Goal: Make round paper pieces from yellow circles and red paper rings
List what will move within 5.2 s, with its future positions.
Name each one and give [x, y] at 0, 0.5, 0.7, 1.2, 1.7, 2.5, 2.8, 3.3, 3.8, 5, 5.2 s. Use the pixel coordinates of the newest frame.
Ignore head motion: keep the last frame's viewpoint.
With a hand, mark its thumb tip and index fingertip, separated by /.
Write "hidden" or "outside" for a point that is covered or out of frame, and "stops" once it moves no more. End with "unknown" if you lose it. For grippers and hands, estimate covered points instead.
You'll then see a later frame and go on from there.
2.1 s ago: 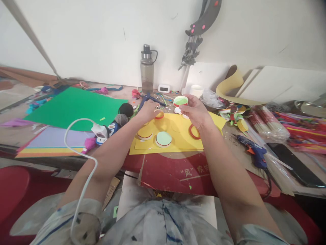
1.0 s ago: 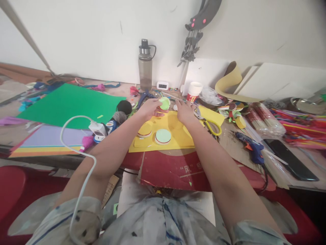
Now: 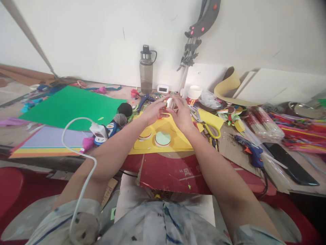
round paper piece with red rim, green face and white underside: [169, 103] [171, 103] [171, 103] [170, 103] [170, 103] [170, 105] [171, 105] [172, 107] [163, 101] [147, 112] [148, 114]
small white round cap: [171, 103] [174, 102] hidden hidden hidden hidden hidden hidden hidden [187, 115] [186, 115]
left hand: [168, 104]/[172, 96] [171, 101]/[173, 96] [170, 102]/[173, 96] [172, 101]/[173, 95] [172, 105]/[173, 97] [171, 108]/[171, 102] [173, 105]/[172, 102] [174, 107]/[177, 101] [162, 100]/[164, 94] [147, 105]/[147, 103] [150, 103]/[151, 101]
right hand: [168, 108]/[169, 95] [169, 106]/[171, 94] [168, 106]/[170, 95] [168, 106]/[171, 95] [170, 107]/[173, 95] [174, 102]/[172, 103] [174, 103]/[172, 104] [172, 104]/[171, 104] [175, 104]/[174, 103] [173, 128]/[172, 122] [179, 114]/[178, 113]

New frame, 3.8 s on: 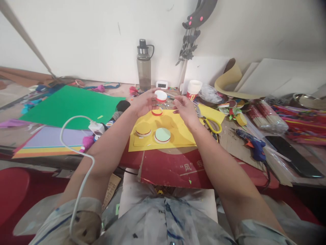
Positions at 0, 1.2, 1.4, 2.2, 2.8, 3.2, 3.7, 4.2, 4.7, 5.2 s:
round paper piece with red rim, green face and white underside: [161, 97] [147, 109] stops
small white round cap: hidden [186, 110] [186, 110] [184, 110] [171, 108] stops
scissors with red and yellow handles: [204, 120] [204, 120] [204, 120] [204, 120] [204, 120] [204, 120] [199, 120] [187, 118] [180, 123] [180, 123]
small yellow paper sheet: [212, 114] [212, 114] [212, 114] [212, 114] [212, 114] [212, 114] [212, 114] [212, 114] [201, 113] [206, 111]
left hand: [160, 96]/[163, 90] [145, 102]/[146, 100] [149, 99]/[150, 97] unknown
right hand: [174, 100]/[173, 98] [173, 125]/[171, 118] [178, 110]/[177, 109] [189, 112]/[187, 110] [176, 110]/[175, 109] [204, 122]/[207, 119] [197, 124]/[206, 119] [188, 124]/[197, 115] [204, 109]/[210, 105] [215, 108]/[222, 99]

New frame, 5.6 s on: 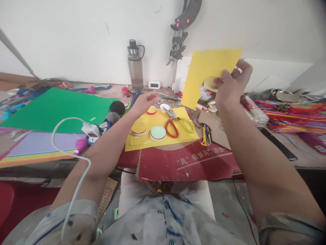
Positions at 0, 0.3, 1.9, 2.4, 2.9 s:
scissors with red and yellow handles: [174, 119] [174, 119] [197, 95] [187, 99] [177, 106]
small yellow paper sheet: [206, 70] [171, 77] hidden [151, 83] [156, 88]
left hand: [158, 98]/[160, 95] [159, 91]/[164, 90] unknown
right hand: [220, 67]/[228, 55] [194, 68]/[196, 59] [187, 102]/[189, 91] [177, 103]/[180, 99] [171, 108]/[173, 113]

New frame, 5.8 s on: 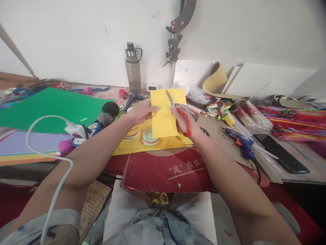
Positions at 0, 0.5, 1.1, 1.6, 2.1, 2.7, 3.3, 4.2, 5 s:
scissors with red and yellow handles: hidden hidden [176, 110] [177, 111] [174, 112] [171, 114] [168, 116] [165, 115] [173, 112]
small yellow paper sheet: [164, 113] [162, 112] [163, 113] [157, 111] [147, 104] [144, 105] [145, 110] stops
left hand: [164, 110]/[164, 104] [163, 109]/[164, 105] [163, 110]/[165, 105] [159, 106]/[161, 103] [149, 102]/[151, 97] [147, 103]/[150, 97] [147, 107]/[153, 101] [148, 110]/[157, 102] [149, 107]/[147, 106]

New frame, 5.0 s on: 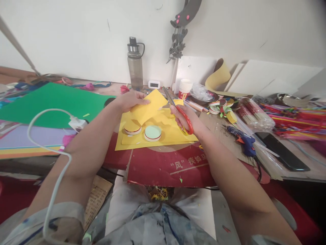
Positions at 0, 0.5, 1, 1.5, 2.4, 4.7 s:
scissors with red and yellow handles: [176, 108] [174, 109] [171, 111] [169, 112] [168, 110] [180, 127]
small yellow paper sheet: [149, 107] [150, 98] [152, 102] [153, 98] [157, 98] [165, 115]
left hand: [151, 103]/[148, 102] [150, 94]/[152, 92] [152, 94]/[155, 94] [150, 90]/[147, 95] [152, 95]/[146, 96] [163, 105]/[155, 105]

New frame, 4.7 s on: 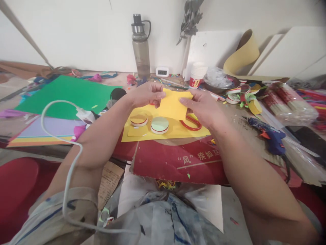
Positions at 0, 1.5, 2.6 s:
scissors with red and yellow handles: [190, 118] [190, 118] [188, 86]
small yellow paper sheet: [173, 105] [157, 141] [157, 141]
left hand: [171, 93]/[162, 94] [164, 91]/[160, 94] [165, 107]/[162, 108]
right hand: [175, 99]/[176, 102] [165, 113]/[166, 116] [183, 100]/[184, 90]

